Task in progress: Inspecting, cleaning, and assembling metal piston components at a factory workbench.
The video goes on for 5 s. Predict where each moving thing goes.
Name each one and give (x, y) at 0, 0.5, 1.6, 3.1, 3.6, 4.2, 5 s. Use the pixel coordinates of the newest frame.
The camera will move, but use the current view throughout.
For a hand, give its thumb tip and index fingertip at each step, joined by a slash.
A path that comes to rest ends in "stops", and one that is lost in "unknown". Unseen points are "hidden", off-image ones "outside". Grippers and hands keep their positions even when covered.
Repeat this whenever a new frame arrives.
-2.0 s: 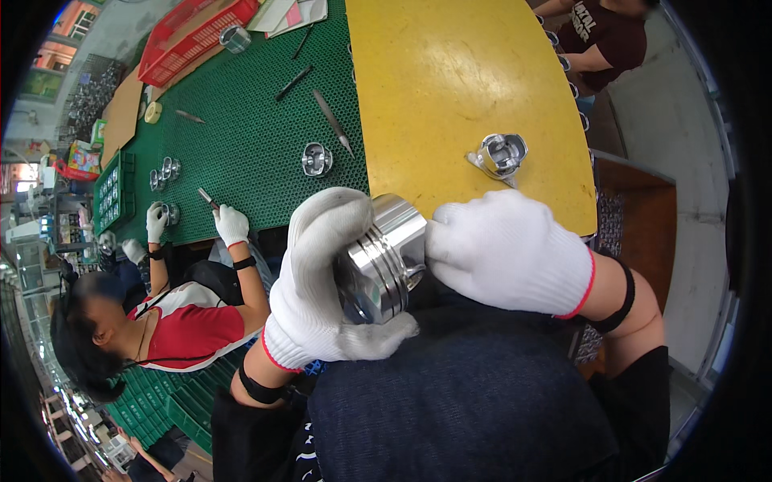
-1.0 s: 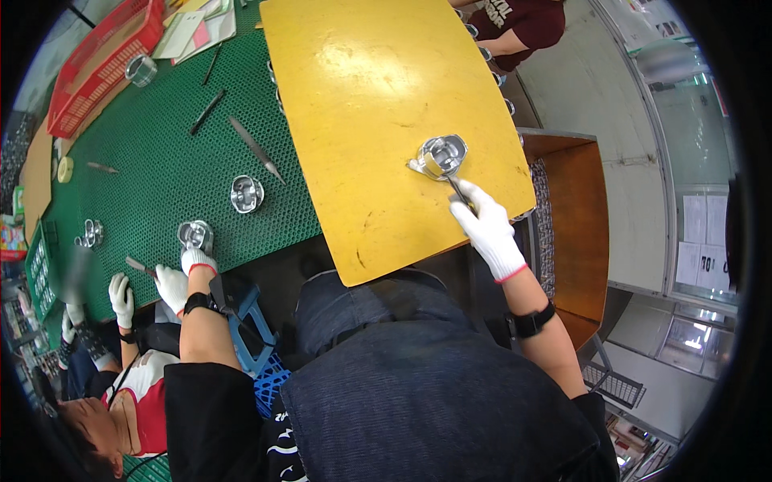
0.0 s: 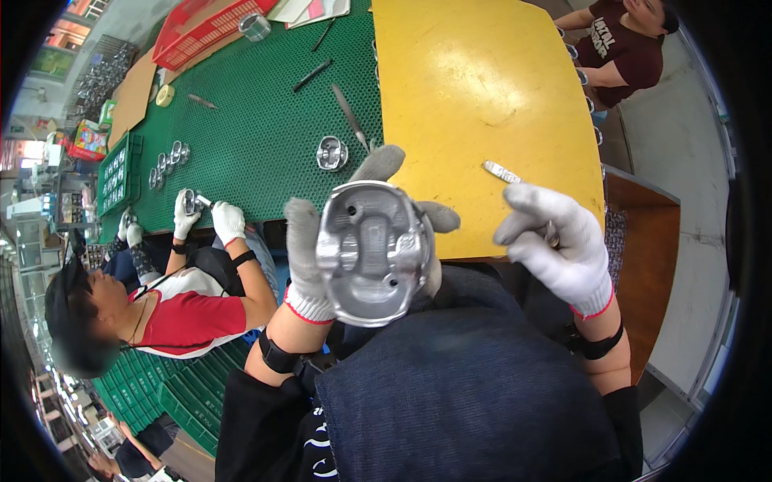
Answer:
shiny metal piston: (373, 252) (365, 255) (334, 257) (318, 220) (283, 177) (275, 172) hidden
thin metal deburring tool: (549, 231) (505, 233) hidden (521, 180) (448, 162) (597, 246) (609, 227)
small white utility knife: (502, 172) (502, 172) (502, 172) (502, 172) (439, 156) (359, 89) hidden
left hand: (283, 195)/(395, 142) (290, 193)/(406, 205) (397, 389)/(247, 181) (301, 218)/(303, 210) (278, 178)/(274, 173) (313, 202)/(309, 184) (336, 122)/(332, 133)
right hand: (514, 256)/(498, 205) (522, 255)/(505, 234) (458, 241)/(419, 212) (519, 195)/(521, 171) (430, 177)/(440, 163) (584, 245)/(588, 232) (603, 232)/(596, 232)

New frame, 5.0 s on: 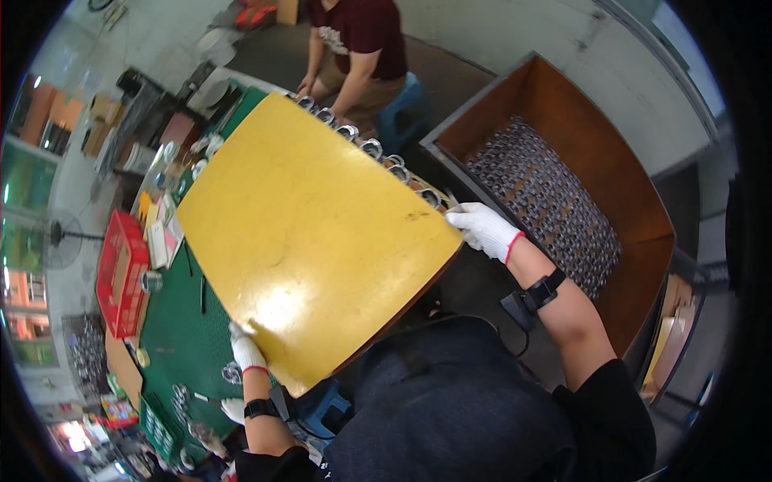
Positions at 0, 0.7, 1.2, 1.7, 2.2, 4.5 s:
large yellow sheet: (311, 235) (376, 197) (640, 208) (697, 311) hidden hidden
thin metal deburring tool: (452, 202) (591, 309) (654, 404) (629, 460) (647, 462) (526, 468)
left hand: (231, 321)/(241, 323) (221, 303)/(239, 283) (575, 194)/(573, 181) (713, 217)/(698, 218) unknown
right hand: (448, 216)/(447, 220) (577, 328)/(565, 308) (655, 401)/(653, 384) (635, 450)/(635, 444) (654, 455)/(654, 449) (487, 469)/(475, 481)

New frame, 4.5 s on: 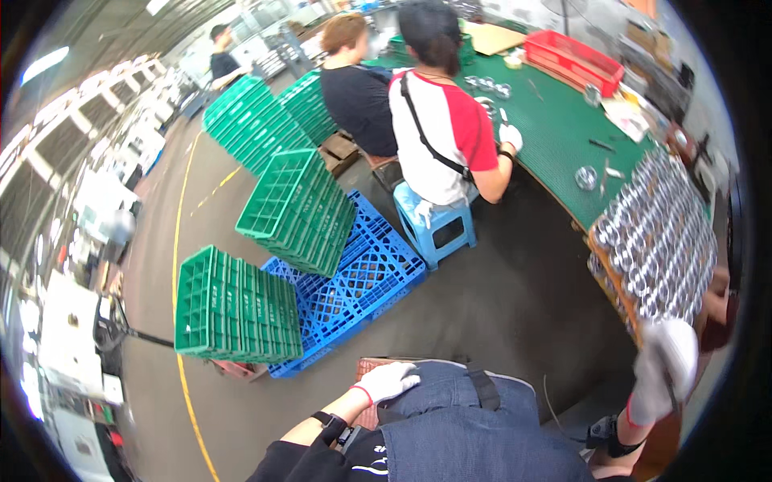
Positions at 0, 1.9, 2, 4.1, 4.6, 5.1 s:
left hand: (421, 378)/(419, 368) (492, 341)/(476, 346) (494, 340)/(479, 345) (552, 210)/(544, 208) (540, 274)/(539, 275) (555, 300)/(546, 299)
right hand: (648, 357)/(658, 342) (643, 294)/(647, 277) (645, 293)/(648, 279) (561, 359)/(571, 350) (553, 391)/(552, 381) (563, 410)/(560, 413)

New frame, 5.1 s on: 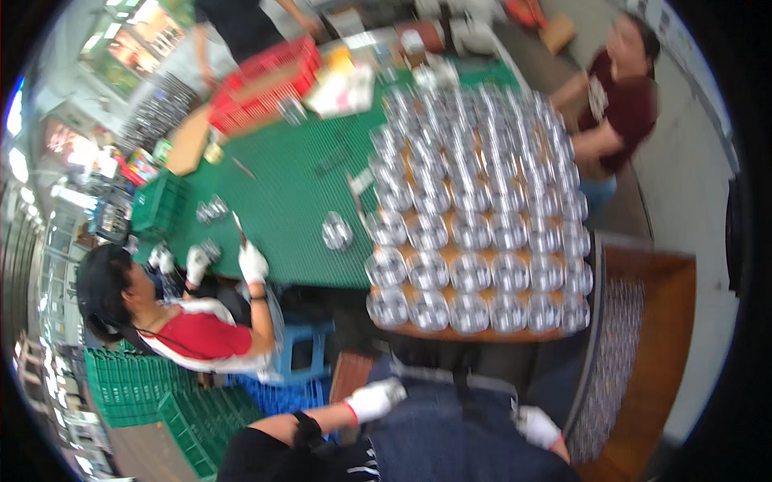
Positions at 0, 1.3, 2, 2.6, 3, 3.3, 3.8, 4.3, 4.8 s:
shiny metal piston: (387, 308) (387, 308) (387, 308) (387, 308) (387, 308) (387, 308) (363, 357) (357, 362) (357, 349)
thin metal deburring tool: hidden (431, 386) (468, 372) (495, 359) (472, 364) (449, 367) (389, 372) (415, 356) (440, 342)
left hand: (405, 390)/(400, 387) (375, 359)/(376, 357) (336, 359)/(338, 358) (346, 342)/(345, 333) (356, 337)/(355, 319) (360, 353)/(363, 336) (331, 343)/(377, 333) (325, 345)/(372, 332) (333, 328)/(380, 327)
right hand: (510, 418)/(512, 419) (426, 392)/(428, 395) (453, 386)/(444, 387) (501, 353)/(501, 348) (448, 347)/(441, 335) (410, 311)/(403, 294) (392, 361)/(380, 353) (428, 367)/(423, 354) (441, 352)/(433, 344)

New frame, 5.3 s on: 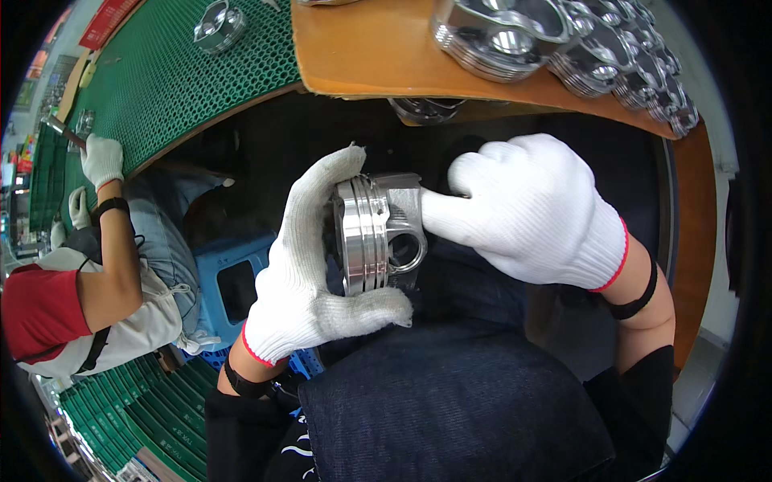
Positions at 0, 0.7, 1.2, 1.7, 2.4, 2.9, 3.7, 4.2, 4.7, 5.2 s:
shiny metal piston: (380, 234) (345, 260) (412, 246) (153, 121) (143, 84) hidden hidden hidden hidden hidden
shiny metal piston: (501, 33) (501, 33) (501, 33) (501, 33) (358, 209) (398, 263) (341, 200) (348, 209) (155, 111) (157, 102)
shiny metal piston: (591, 55) (591, 55) (591, 55) (591, 55) (591, 55) (591, 55) (591, 55) (591, 55) (574, 48) (375, 216)
thin metal deburring tool: (549, 173) (634, 131) (588, 110) (545, 95) (489, 208) (464, 195) (432, 180) (542, 115) (615, 74) (500, 242)
left hand: (409, 326)/(340, 151) (283, 269)/(327, 164) (427, 320)/(358, 175) (128, 137)/(138, 118) (410, 315)/(284, 148) (407, 359)/(363, 165) (366, 275)/(311, 127) (392, 259)/(254, 143) (139, 123)/(135, 116) (417, 277)/(309, 139)
right hand: (464, 212)/(430, 194) (596, 167)/(547, 138) (465, 241)/(457, 220) (538, 125)/(536, 57) (451, 270)/(425, 217) (490, 239)/(455, 219) (513, 195)/(466, 163) (419, 242)/(389, 215) (608, 97)/(616, 44) (474, 266)/(456, 212)

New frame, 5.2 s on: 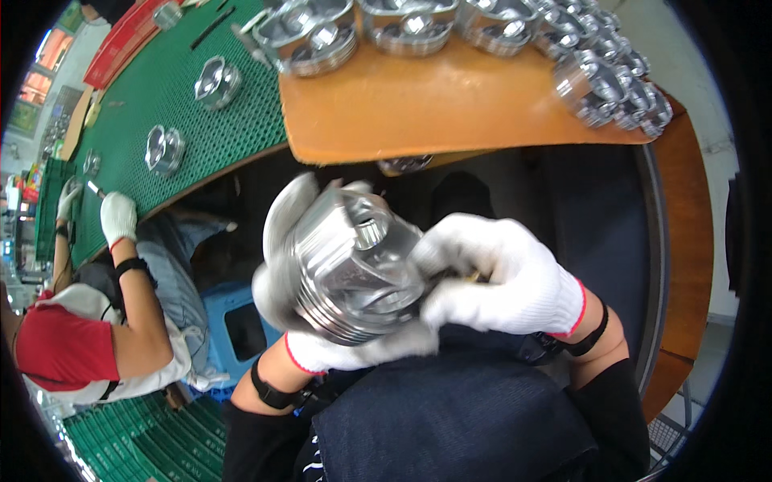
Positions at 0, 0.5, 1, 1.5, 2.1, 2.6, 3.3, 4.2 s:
shiny metal piston: (356, 265) (372, 289) (296, 294) (369, 285) (286, 259) (233, 233) (321, 251) (466, 112)
shiny metal piston: (217, 83) (217, 83) (217, 83) (217, 83) (217, 83) (217, 83) (217, 83) (179, 82)
thin metal deburring tool: (464, 277) hidden hidden hidden hidden hidden (419, 289) (558, 91)
left hand: (396, 312)/(301, 203) (406, 365)/(333, 217) (336, 378)/(269, 218) (402, 361)/(334, 221) (345, 295)/(224, 245) (164, 274)/(239, 200) (352, 334)/(245, 215) (230, 91)/(217, 74)
right hand: (442, 299)/(425, 256) (458, 261)/(421, 246) (461, 245)/(417, 216) (448, 265)/(415, 242) (495, 227)/(466, 210) (664, 405)/(640, 430) (391, 311)/(378, 254) (547, 128)/(512, 133)

